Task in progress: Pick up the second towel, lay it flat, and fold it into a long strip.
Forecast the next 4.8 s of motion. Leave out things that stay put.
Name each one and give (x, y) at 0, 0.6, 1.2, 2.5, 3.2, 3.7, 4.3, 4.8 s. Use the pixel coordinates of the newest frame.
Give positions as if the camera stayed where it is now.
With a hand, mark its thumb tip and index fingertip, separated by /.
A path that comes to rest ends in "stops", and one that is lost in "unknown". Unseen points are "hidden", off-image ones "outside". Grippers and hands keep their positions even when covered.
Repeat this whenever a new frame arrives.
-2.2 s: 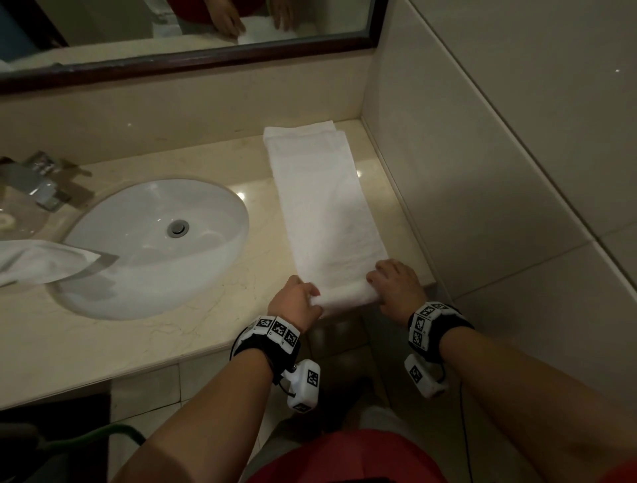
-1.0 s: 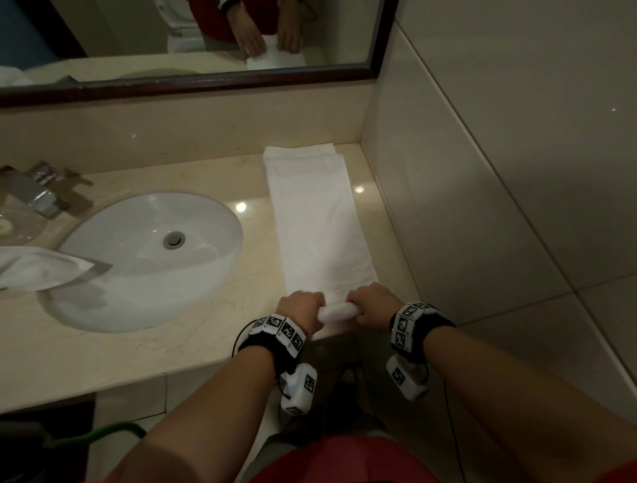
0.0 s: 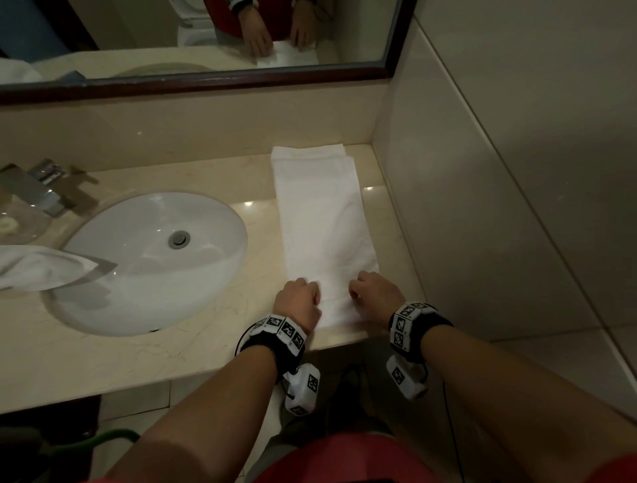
left hand: (311, 308)/(316, 303) (320, 323)/(320, 303) (319, 325)/(321, 306) (308, 301)/(312, 298) (324, 309)/(313, 301) (303, 327)/(309, 307) (312, 324)/(308, 311) (301, 313)/(308, 299)
right hand: (355, 298)/(355, 295) (367, 324)/(352, 300) (359, 320)/(349, 301) (353, 291)/(349, 288) (358, 313)/(355, 304) (359, 320)/(348, 303) (357, 322)/(348, 303) (348, 319)/(347, 300)

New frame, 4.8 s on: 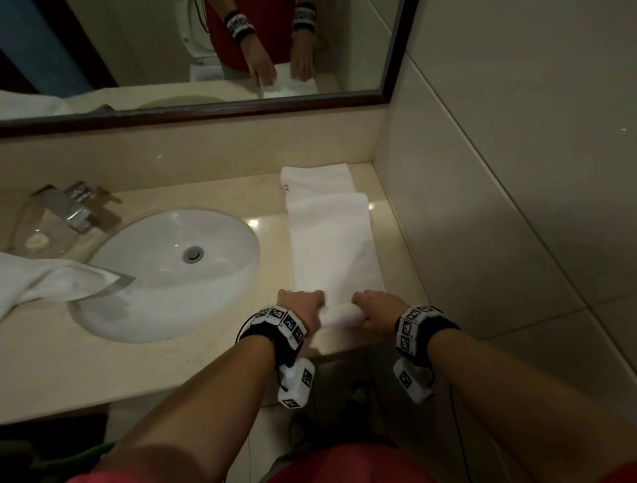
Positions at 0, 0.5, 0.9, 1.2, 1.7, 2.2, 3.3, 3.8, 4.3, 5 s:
left hand: (313, 317)/(319, 304) (307, 303)/(313, 297) (311, 295)/(315, 295) (307, 292)/(318, 294) (327, 320)/(325, 290) (313, 328)/(321, 297) (316, 320)/(317, 305) (311, 294)/(312, 287) (311, 287)/(317, 280) (316, 317)/(322, 286)
right hand: (358, 322)/(355, 305) (358, 294)/(355, 292) (363, 290)/(359, 288) (361, 291)/(359, 288) (366, 327)/(358, 301) (365, 328)/(355, 302) (364, 318)/(352, 296) (358, 294)/(350, 282) (359, 285)/(354, 275) (365, 315)/(354, 287)

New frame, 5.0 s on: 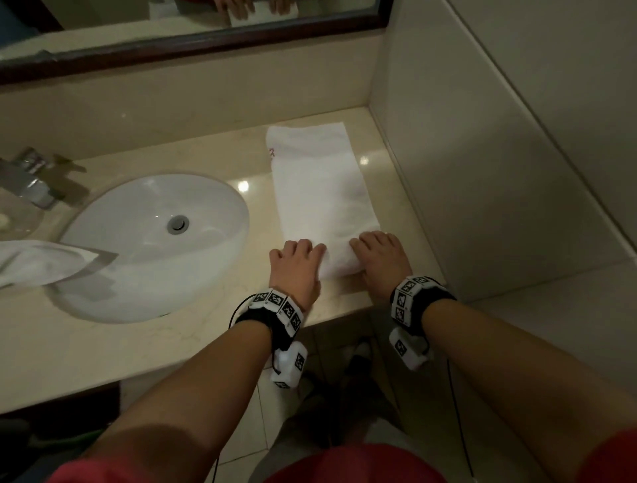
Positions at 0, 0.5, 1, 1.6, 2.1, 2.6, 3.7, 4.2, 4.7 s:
white towel with red flower logo: (322, 205) (328, 219) (327, 227) (324, 221) (324, 221) (325, 221) (324, 225) stops
left hand: (316, 282)/(321, 250) (317, 288)/(322, 260) (317, 285)/(313, 262) (311, 264)/(308, 253) (310, 256)/(305, 249) (307, 253)/(310, 246) (326, 281)/(321, 243) (321, 281)/(310, 254) (315, 250)/(309, 246)
right hand: (368, 277)/(355, 248) (362, 283)/(353, 255) (359, 279)/(349, 251) (356, 259)/(345, 239) (360, 248)/(352, 237) (366, 252)/(359, 242) (364, 277)/(348, 242) (359, 269)/(341, 239) (353, 246)/(340, 224)

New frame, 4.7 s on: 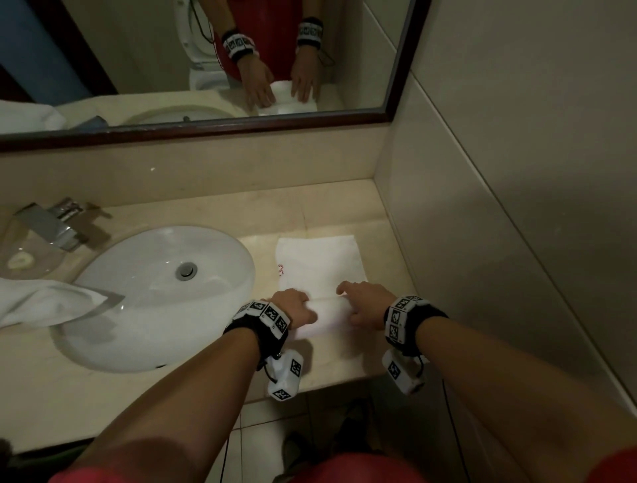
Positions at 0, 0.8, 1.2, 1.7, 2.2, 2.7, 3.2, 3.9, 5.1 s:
white towel with red flower logo: (322, 293) (324, 287) (327, 287) (328, 287) (325, 303) (321, 309) (322, 304) (322, 299) (315, 284)
left hand: (315, 316)/(309, 310) (302, 303)/(303, 291) (307, 301)/(313, 293) (304, 322)/(312, 286) (316, 340)/(317, 300) (303, 333)/(302, 308) (308, 308)/(305, 295) (311, 313)/(304, 285) (301, 276)/(289, 268)
right hand: (351, 315)/(340, 291) (351, 296)/(342, 277) (367, 323)/(357, 302) (362, 340)/(350, 305) (348, 337)/(335, 300) (340, 330)/(328, 296) (344, 312)/(335, 291) (345, 300)/(341, 277) (342, 303)/(316, 262)

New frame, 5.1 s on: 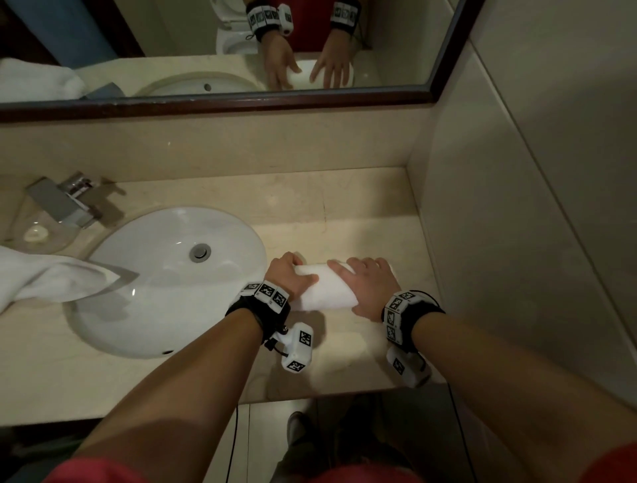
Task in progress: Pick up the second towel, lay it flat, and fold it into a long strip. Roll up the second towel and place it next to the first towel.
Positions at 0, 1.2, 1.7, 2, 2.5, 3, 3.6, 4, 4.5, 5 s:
white towel with red flower logo: (328, 286) (291, 216) (92, 269) outside outside outside outside outside outside outside
white towel with red flower logo: (44, 277) (44, 277) (44, 277) (44, 277) (44, 277) (44, 277) (44, 277) (44, 277) (44, 277) outside
left hand: (314, 276)/(302, 266) (297, 214)/(275, 202) (52, 289)/(45, 255) outside outside outside outside outside outside outside
right hand: (356, 309)/(332, 262) (279, 235)/(277, 233) (30, 285)/(42, 298) outside outside outside outside outside outside outside

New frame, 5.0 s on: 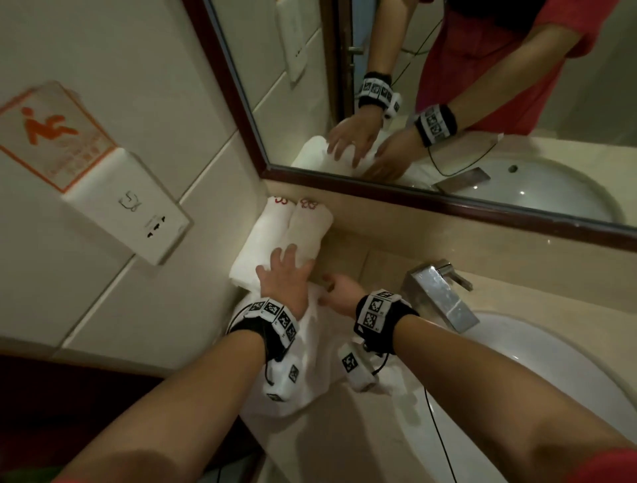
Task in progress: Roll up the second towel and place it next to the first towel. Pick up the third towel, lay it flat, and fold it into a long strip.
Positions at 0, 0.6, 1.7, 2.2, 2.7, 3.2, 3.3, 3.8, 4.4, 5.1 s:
white towel with red flower logo: (314, 359) (304, 372) (314, 389) (336, 384) (409, 410) outside outside outside outside outside
left hand: (300, 285)/(312, 257) (298, 290)/(307, 262) (294, 300)/(315, 278) (349, 363)/(336, 350) (445, 396)/(425, 391) outside/(583, 468) outside outside unknown
right hand: (318, 300)/(325, 278) (292, 348)/(299, 296) (343, 387)/(339, 383) (352, 399)/(348, 380) outside/(525, 476) outside unknown

